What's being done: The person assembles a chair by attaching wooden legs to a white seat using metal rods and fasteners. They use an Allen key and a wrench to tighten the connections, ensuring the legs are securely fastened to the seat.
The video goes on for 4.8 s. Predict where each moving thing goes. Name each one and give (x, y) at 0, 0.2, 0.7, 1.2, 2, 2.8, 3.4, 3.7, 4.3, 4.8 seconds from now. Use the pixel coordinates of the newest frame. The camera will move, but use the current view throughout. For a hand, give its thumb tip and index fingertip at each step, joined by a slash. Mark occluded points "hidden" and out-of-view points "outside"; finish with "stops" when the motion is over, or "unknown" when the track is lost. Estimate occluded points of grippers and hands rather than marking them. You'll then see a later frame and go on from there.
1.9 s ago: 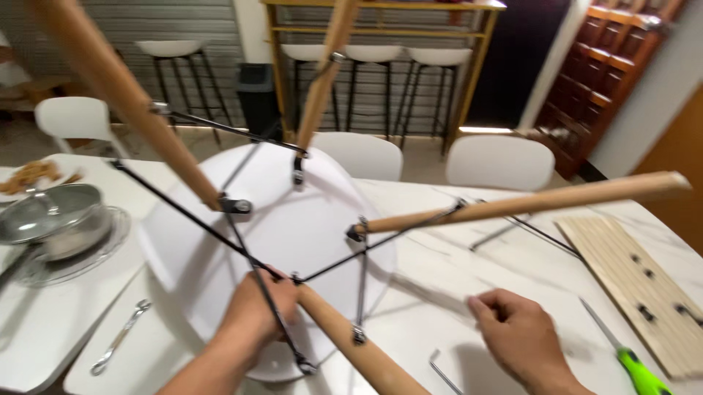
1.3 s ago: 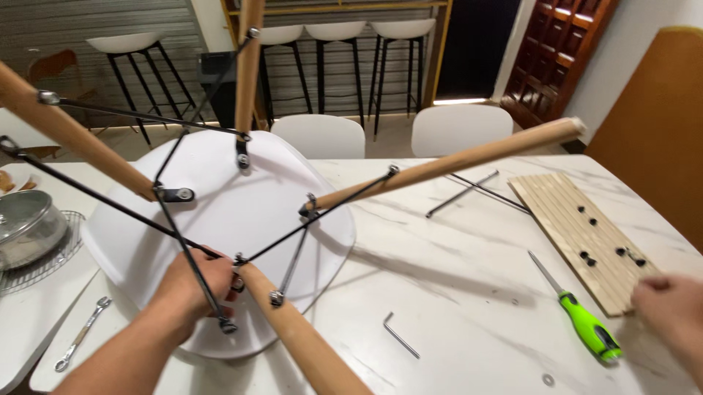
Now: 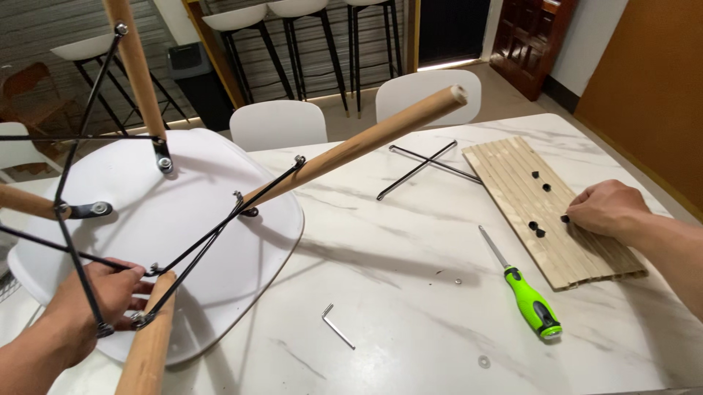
white chair with wooden legs: (159, 236) (156, 233) (160, 234) (120, 227) (123, 220) (118, 229) stops
black metal cross brace: (75, 253) (71, 251) (82, 251) (67, 227) (93, 216) (92, 223) (97, 227) stops
left hand: (139, 267)/(147, 279) (135, 265)/(143, 277) (121, 280)/(131, 271) (41, 229)/(68, 224) (56, 182)/(52, 188) (65, 179)/(61, 193) (57, 182)/(53, 197) (54, 187)/(55, 193) (51, 186)/(55, 192) (51, 182)/(53, 188)
right hand: (573, 213)/(572, 213) (580, 204)/(582, 203) (544, 37)/(537, 22) (160, 67)/(163, 57) (99, 176)/(103, 176) (81, 180)/(80, 178) stops

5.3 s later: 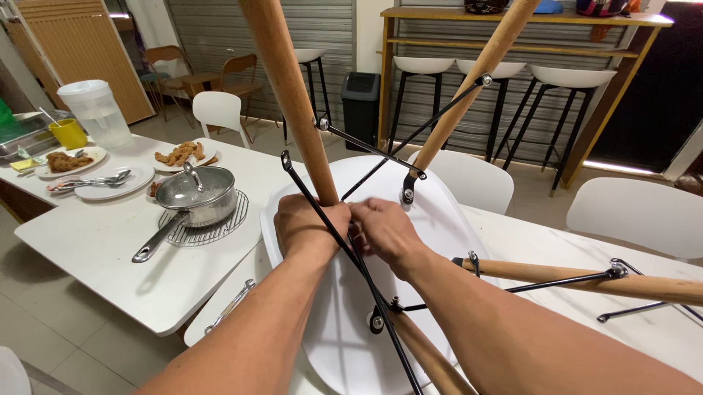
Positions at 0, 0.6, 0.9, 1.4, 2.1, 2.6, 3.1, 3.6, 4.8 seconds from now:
right hand: (356, 202)/(351, 226) (356, 203)/(352, 223) (356, 204)/(351, 222) (354, 204)/(345, 222) (353, 208)/(338, 225) (351, 205)/(345, 228) (356, 213)/(341, 228) (353, 209)/(340, 221) (451, 229)/(450, 247)

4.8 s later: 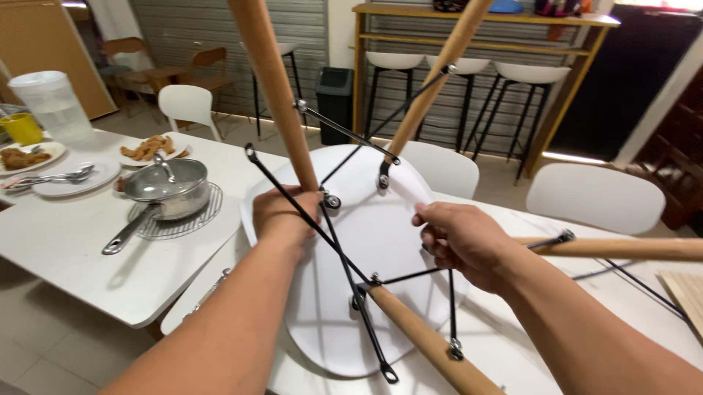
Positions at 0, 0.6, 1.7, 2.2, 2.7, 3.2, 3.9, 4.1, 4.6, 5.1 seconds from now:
white chair with wooden legs: (357, 247) (352, 250) (354, 261) (365, 264) (362, 263) (353, 262) (366, 260) stops
black metal cross brace: (336, 250) (337, 246) (342, 237) (342, 232) (345, 230) (336, 228) (342, 231) stops
small metal nut: hidden (436, 342) (441, 343) (430, 340) (417, 337) (417, 337) (417, 337) (417, 337) (413, 339) (414, 343)
left hand: (321, 196)/(312, 197) (343, 272)/(353, 278) (373, 284)/(400, 297) (381, 276)/(405, 296) (380, 277)/(402, 308) (379, 278)/(409, 310) (380, 276)/(403, 312) (379, 274)/(398, 306) (377, 277)/(396, 305) (375, 286)/(389, 315)
right hand: (418, 209)/(417, 226) (540, 331)/(535, 360) (447, 353)/(443, 355) (430, 335)/(427, 344) (444, 338)/(435, 342) outside/(419, 328) (457, 371)/(433, 351) (438, 350)/(426, 327) (422, 351)/(410, 343) (422, 356)/(416, 348)

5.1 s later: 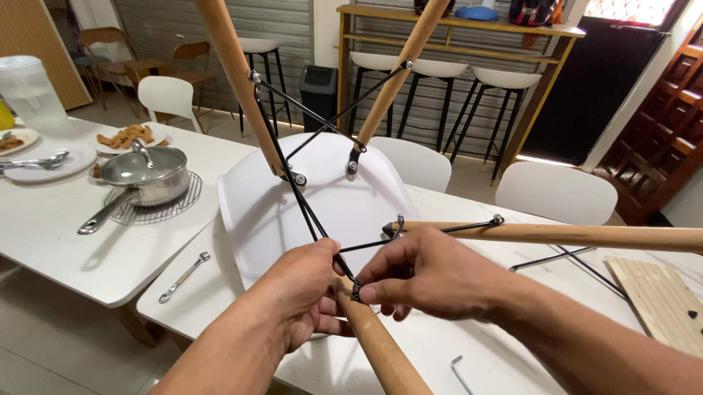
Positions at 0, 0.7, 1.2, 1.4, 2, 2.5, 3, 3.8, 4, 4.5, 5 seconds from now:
white chair with wooden legs: (321, 225) (321, 224) (313, 227) (311, 226) (312, 221) (315, 227) (312, 226) (315, 236) (322, 238) (321, 246) (277, 248)
black metal cross brace: (300, 197) (288, 212) (286, 203) (283, 203) (284, 201) (285, 211) (282, 207) (283, 214) (284, 215) (284, 220) (262, 206)
left hand: (332, 245)/(343, 271) (335, 264)/(350, 291) (353, 283)/(357, 301) (358, 282)/(360, 291) (341, 285)/(347, 287) (342, 296)/(348, 293) (354, 302)/(358, 304) (326, 282)/(339, 290) (318, 268)/(338, 287) (318, 281)/(340, 282) (317, 280)/(350, 283)
right hand: (364, 298)/(362, 295) (348, 281)/(366, 293) (350, 289)/(364, 297) (350, 293)/(361, 294) (351, 292)/(354, 290) (356, 300)/(351, 296) (348, 303)/(337, 306) (354, 298)/(341, 294) (349, 295)/(340, 297) (355, 302)/(344, 297) (337, 297)/(334, 298)

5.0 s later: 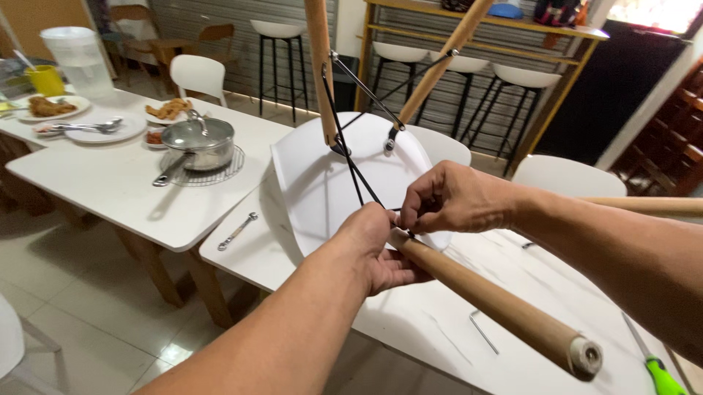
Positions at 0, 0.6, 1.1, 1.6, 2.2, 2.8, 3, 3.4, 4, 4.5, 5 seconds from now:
white chair with wooden legs: (359, 195) (363, 191) (367, 190) (374, 191) (365, 191) (367, 186) (369, 191) stops
left hand: (392, 220)/(414, 227) (387, 222)/(406, 223) (389, 216)/(403, 222) (405, 215)/(418, 225) (396, 215)/(400, 230) (399, 214)/(407, 232) (400, 215)/(407, 236) (397, 215)/(406, 238) (398, 213)/(409, 236) (403, 216)/(419, 241) (409, 208)/(422, 246)
right hand: (412, 231)/(408, 232) (414, 228)/(411, 226) (422, 190)/(416, 186) (429, 232)/(414, 257) (424, 227)/(406, 247) (420, 227)/(417, 241) (432, 258)/(417, 263) (459, 281)/(453, 279) (418, 203)/(415, 205) (418, 216)/(415, 220) (412, 214)/(417, 226)

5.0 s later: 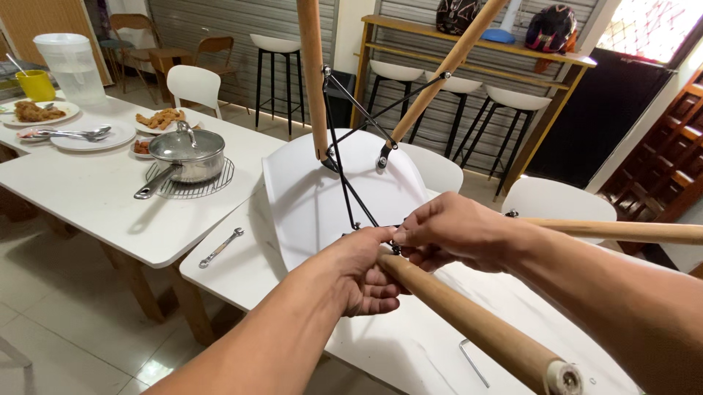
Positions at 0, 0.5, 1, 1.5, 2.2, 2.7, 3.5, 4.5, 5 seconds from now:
white chair with wooden legs: (351, 213) (353, 207) (353, 204) (353, 205) (350, 209) (349, 208) (347, 209) (328, 201) (313, 197)
black metal cross brace: (343, 179) (344, 175) (345, 174) (347, 175) (345, 177) (344, 176) (344, 177) (336, 173) (328, 171)
left hand: (395, 229)/(406, 268) (395, 224)/(399, 277) (393, 225)/(402, 276) (392, 235)/(398, 270) (395, 234)/(400, 267) (397, 237)/(402, 270) (397, 235)/(397, 269) (391, 221)/(388, 268) (389, 227)/(388, 273)
right hand: (396, 236)/(402, 248) (396, 231)/(402, 244) (399, 240)/(395, 239) (402, 244)/(399, 246) (398, 244)/(393, 244) (397, 244)/(401, 245) (390, 244)/(410, 252) (394, 232)/(414, 260) (405, 237)/(395, 277)

